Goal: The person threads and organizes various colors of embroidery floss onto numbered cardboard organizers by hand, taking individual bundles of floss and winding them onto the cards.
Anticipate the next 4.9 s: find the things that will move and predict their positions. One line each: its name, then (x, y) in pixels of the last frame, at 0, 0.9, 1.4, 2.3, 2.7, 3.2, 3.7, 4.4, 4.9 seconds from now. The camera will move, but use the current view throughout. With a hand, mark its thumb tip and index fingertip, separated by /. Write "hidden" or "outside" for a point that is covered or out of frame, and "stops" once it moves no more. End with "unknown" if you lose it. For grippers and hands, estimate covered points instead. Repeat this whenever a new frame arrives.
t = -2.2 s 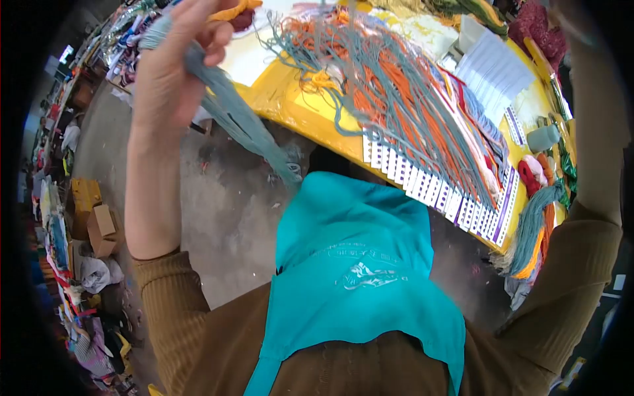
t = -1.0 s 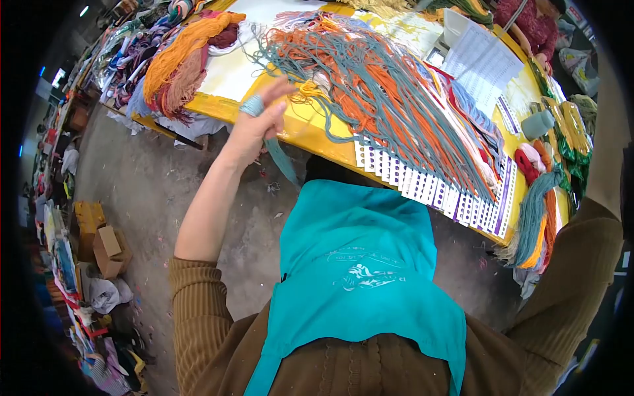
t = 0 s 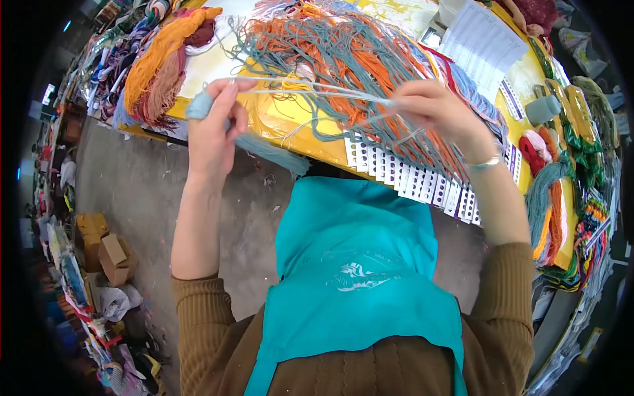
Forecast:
light blue floss bundle: (223, 127) (302, 160) (321, 151) (305, 150) (310, 143) (302, 144) (321, 138) (214, 100) (301, 151)
light blue floss strand: (332, 91) (424, 155) (442, 156) (426, 161) (424, 160) (419, 160) (433, 158) (271, 101) (261, 99)
white and purple punched card: (352, 151) (352, 151) (357, 153) (340, 165) (342, 164) (338, 165) (341, 168) (337, 166) hidden
left hand: (237, 89)/(251, 90) (337, 158)/(343, 161) (349, 151)/(351, 149) (331, 161)/(332, 148) (330, 151)/(333, 151) (326, 150)/(327, 155) (333, 148)/(334, 152) (204, 62)/(216, 58) (310, 133)/(333, 130)
right hand: (399, 104)/(395, 117) (349, 170)/(339, 145) (369, 135)/(368, 131) (345, 150)/(346, 147) (343, 150)/(344, 148) (333, 152)/(343, 146) (334, 147)/(341, 140) (340, 151)/(344, 139) (319, 159)/(317, 151)

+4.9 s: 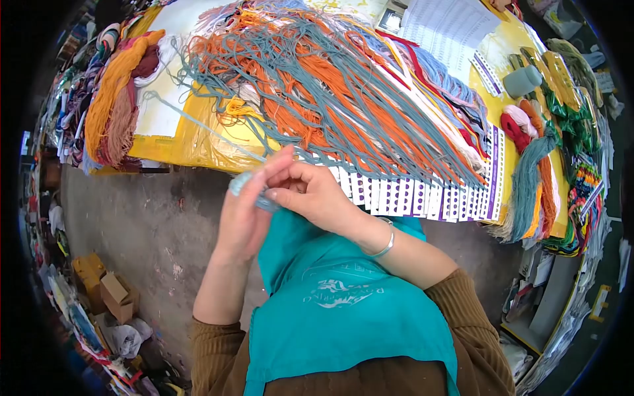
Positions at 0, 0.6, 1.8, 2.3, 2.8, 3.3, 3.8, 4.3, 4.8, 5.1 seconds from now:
light blue floss bundle: (253, 191) (279, 196) (279, 193) (266, 183) (227, 199) (179, 234) (283, 199) (280, 178) (290, 166) (287, 169)
light blue floss strand: hidden hidden (296, 181) (292, 183) (315, 204) (506, 170) (401, 200) (414, 187) stops
left hand: (257, 170)/(285, 158) (271, 166)/(301, 154) (282, 176)/(314, 158) (297, 184)/(305, 163) (158, 186)/(169, 189) (103, 235)/(104, 229) (314, 197)/(317, 192) (305, 174)/(312, 169) (319, 174)/(318, 169) (312, 174)/(315, 172)
right hand: (274, 193)/(271, 183) (309, 172)/(304, 174) (301, 186)/(299, 182) (308, 186)/(310, 182) (418, 129)/(417, 144) (588, 133)/(586, 133) (329, 204)/(315, 181) (332, 166)/(333, 162) (330, 166)/(330, 162) (327, 168)/(327, 165)

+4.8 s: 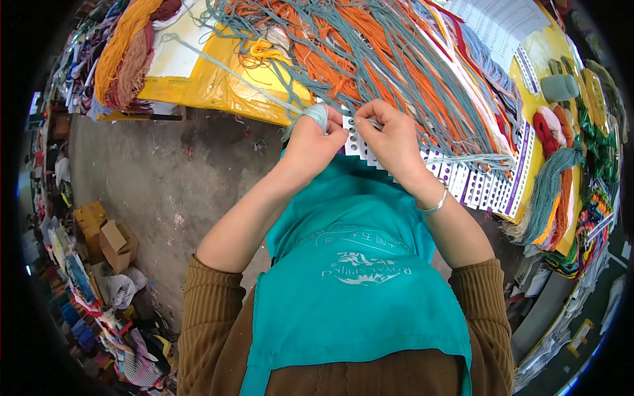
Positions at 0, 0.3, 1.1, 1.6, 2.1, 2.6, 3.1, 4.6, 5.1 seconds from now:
light blue floss bundle: (314, 116) (311, 118) (310, 119) (267, 123) (221, 96) (307, 144) (312, 143) (300, 140) (219, 160)
light blue floss strand: (456, 158) (456, 158) (447, 154) (320, 110) (257, 75) stops
light blue floss strand: hidden hidden hidden hidden hidden hidden (336, 121) (334, 129) (487, 158)
left hand: (346, 130)/(345, 124) (339, 127)/(342, 126) (339, 127)/(341, 138) (279, 80)/(268, 92) (215, 58)/(234, 47) (307, 110)/(348, 107) (310, 109)/(353, 108) (308, 126)/(337, 118) (107, 169)/(108, 175)
right hand: (360, 122)/(360, 119) (356, 123)/(356, 120) (341, 124)/(354, 118) (350, 124)/(355, 112) (354, 129)/(355, 113) (326, 139)/(324, 135) (335, 136)/(335, 131) (346, 143)/(349, 139) (603, 164)/(601, 165)

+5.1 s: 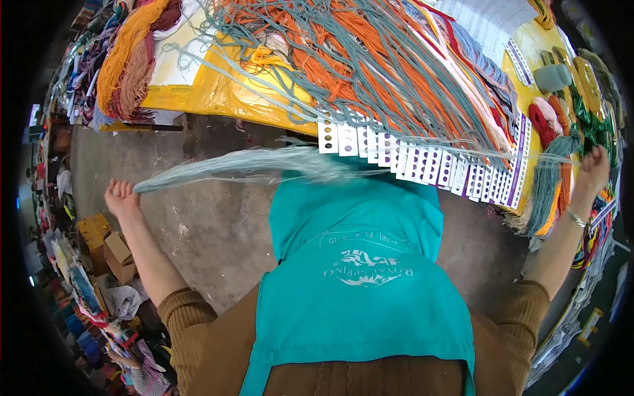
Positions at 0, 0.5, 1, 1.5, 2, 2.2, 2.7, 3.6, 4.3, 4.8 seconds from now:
light blue floss bundle: (223, 166) (217, 153) (313, 137) (332, 124) (325, 121) (328, 119) (319, 122) (209, 99) (311, 131) (314, 132)
light blue floss strand: (485, 152) (461, 136) (469, 157) (469, 157) (465, 157) (463, 157) (457, 151) (270, 82) (262, 81) (262, 81)
left hand: (112, 177)/(113, 182) (265, 139)/(281, 125) (345, 139)/(351, 136) (361, 142)/(360, 134) (352, 136)/(354, 125) (353, 132)/(357, 130) (345, 132)/(346, 138) (174, 32)/(173, 40) (314, 98)/(351, 94) (317, 101)/(356, 102)
right hand: (600, 147)/(598, 148) (433, 133)/(425, 118) (377, 133)/(376, 131) (378, 126)/(375, 124) (371, 132)/(371, 129) (366, 132)/(367, 129) (356, 135)/(365, 127) (368, 138)/(367, 120) (324, 125)/(323, 120) (347, 124)/(346, 122)

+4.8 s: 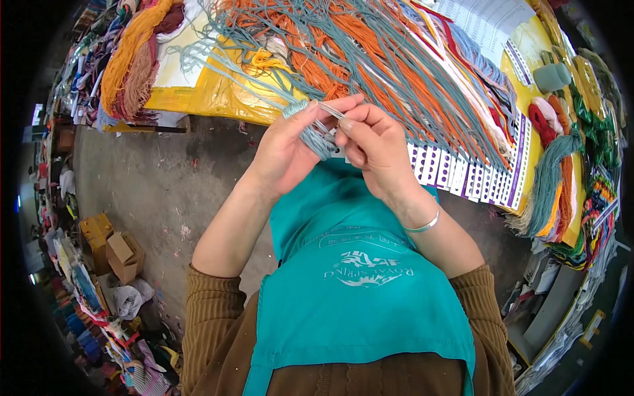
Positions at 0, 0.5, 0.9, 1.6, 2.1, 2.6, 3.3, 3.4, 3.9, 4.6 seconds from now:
light blue floss bundle: (311, 132) (255, 129) (181, 167) (325, 138) (336, 124) (344, 118) (342, 118) (355, 122) (234, 109) (313, 127)
light blue floss strand: (332, 111) (436, 130) (567, 212) (472, 165) (473, 163) (476, 163) (456, 157) (456, 157) (297, 87) (263, 74)
white and purple punched card: hidden (368, 148) (368, 148) (368, 148) (378, 146) (379, 147) (380, 149) (381, 152) (372, 147) hidden
left hand: (313, 102)/(352, 102) (184, 99)/(179, 115) (91, 158)/(94, 165) (351, 145)/(358, 142) (365, 135)/(367, 132) (364, 132)/(363, 137) (368, 132)/(373, 139) (372, 136)/(375, 141) (211, 41)/(212, 47) (307, 91)/(346, 87)
right hand: (343, 124)/(342, 122) (558, 126)/(554, 139) unknown

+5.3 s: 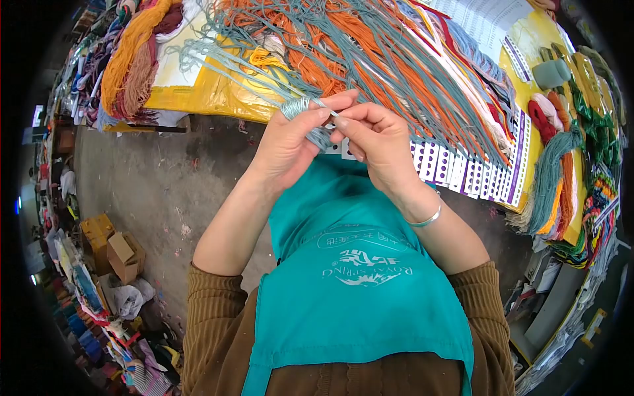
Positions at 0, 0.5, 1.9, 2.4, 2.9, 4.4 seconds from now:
light blue floss bundle: (304, 119) (306, 119) (323, 138) (348, 125) (355, 121) (342, 116)
light blue floss strand: (327, 109) (329, 106) (476, 161) (476, 159) (474, 158) (459, 159)
left hand: (325, 108)/(347, 98) (323, 108)/(346, 96) (354, 143)/(363, 138) (378, 144)/(376, 138) (380, 134)/(383, 137) (368, 123)/(369, 137)
right hand: (342, 121)/(341, 119) (347, 114)/(344, 117) (405, 141)/(402, 135) (396, 132)/(396, 135) (391, 134)/(391, 136) (383, 141)/(387, 126)

